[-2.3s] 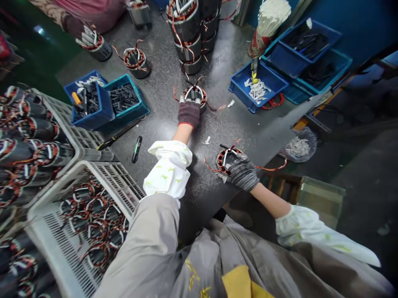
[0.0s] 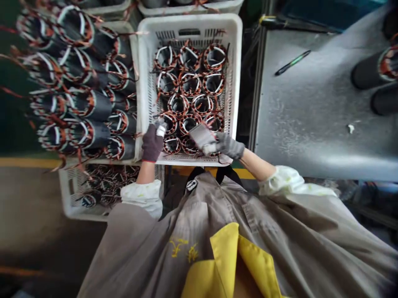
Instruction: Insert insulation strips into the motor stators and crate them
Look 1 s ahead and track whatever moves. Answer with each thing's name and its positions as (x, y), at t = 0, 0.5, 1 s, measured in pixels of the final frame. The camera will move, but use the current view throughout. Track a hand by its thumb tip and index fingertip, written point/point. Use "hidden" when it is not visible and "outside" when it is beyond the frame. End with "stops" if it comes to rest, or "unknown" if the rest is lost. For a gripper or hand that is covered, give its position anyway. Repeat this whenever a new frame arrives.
copper-wound motor stator: (203, 137) (188, 145) (195, 141)
left hand: (170, 130)/(168, 128) (187, 131)/(182, 138) (195, 127)/(187, 122)
right hand: (201, 147)/(203, 146) (169, 143)/(172, 138) (299, 95)/(294, 91)

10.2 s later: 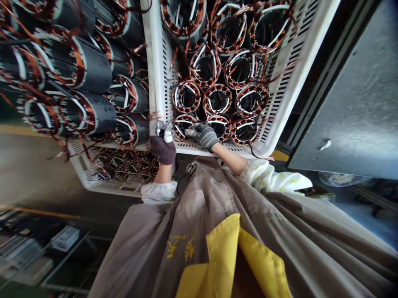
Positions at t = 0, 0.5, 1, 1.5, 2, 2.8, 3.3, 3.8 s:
left hand: (162, 130)/(152, 127) (168, 133)/(158, 128) (172, 139)/(169, 139) (171, 140)/(168, 138) (172, 141)/(170, 134) (171, 144)/(171, 137) (172, 144)/(172, 137) (173, 136)/(169, 130)
right hand: (183, 132)/(187, 133) (183, 123)/(191, 127) outside (168, 3)/(171, 14) outside outside outside outside

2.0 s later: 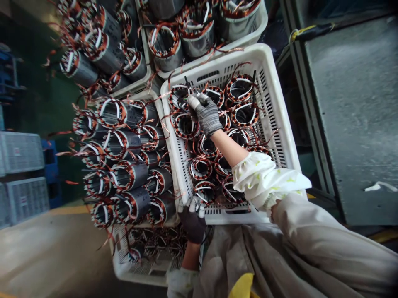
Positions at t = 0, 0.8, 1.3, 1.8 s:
right hand: (185, 97)/(184, 101) (175, 97)/(176, 99) (174, 98)/(177, 101) (191, 101)/(199, 114)

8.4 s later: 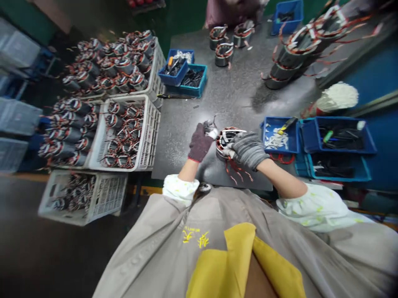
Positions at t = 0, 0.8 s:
right hand: (222, 153)/(229, 152) (233, 131)/(230, 123)

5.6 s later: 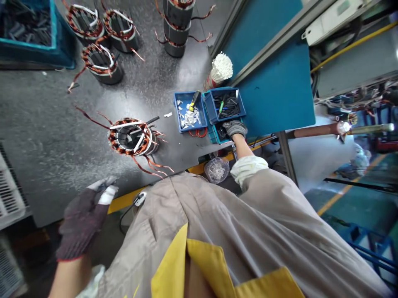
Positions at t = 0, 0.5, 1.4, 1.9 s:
copper-wound motor stator with loose leads: (134, 137) (134, 137) (146, 141) (145, 142)
black insulation strip: hidden (223, 134) (155, 123) (151, 126)
left hand: (111, 187)/(116, 176) (114, 148)/(110, 129) (133, 126)/(131, 129) (134, 129)/(133, 123)
right hand: (226, 126)/(229, 130) (220, 125)/(225, 127) (153, 130)/(153, 129) (148, 109)/(150, 115)

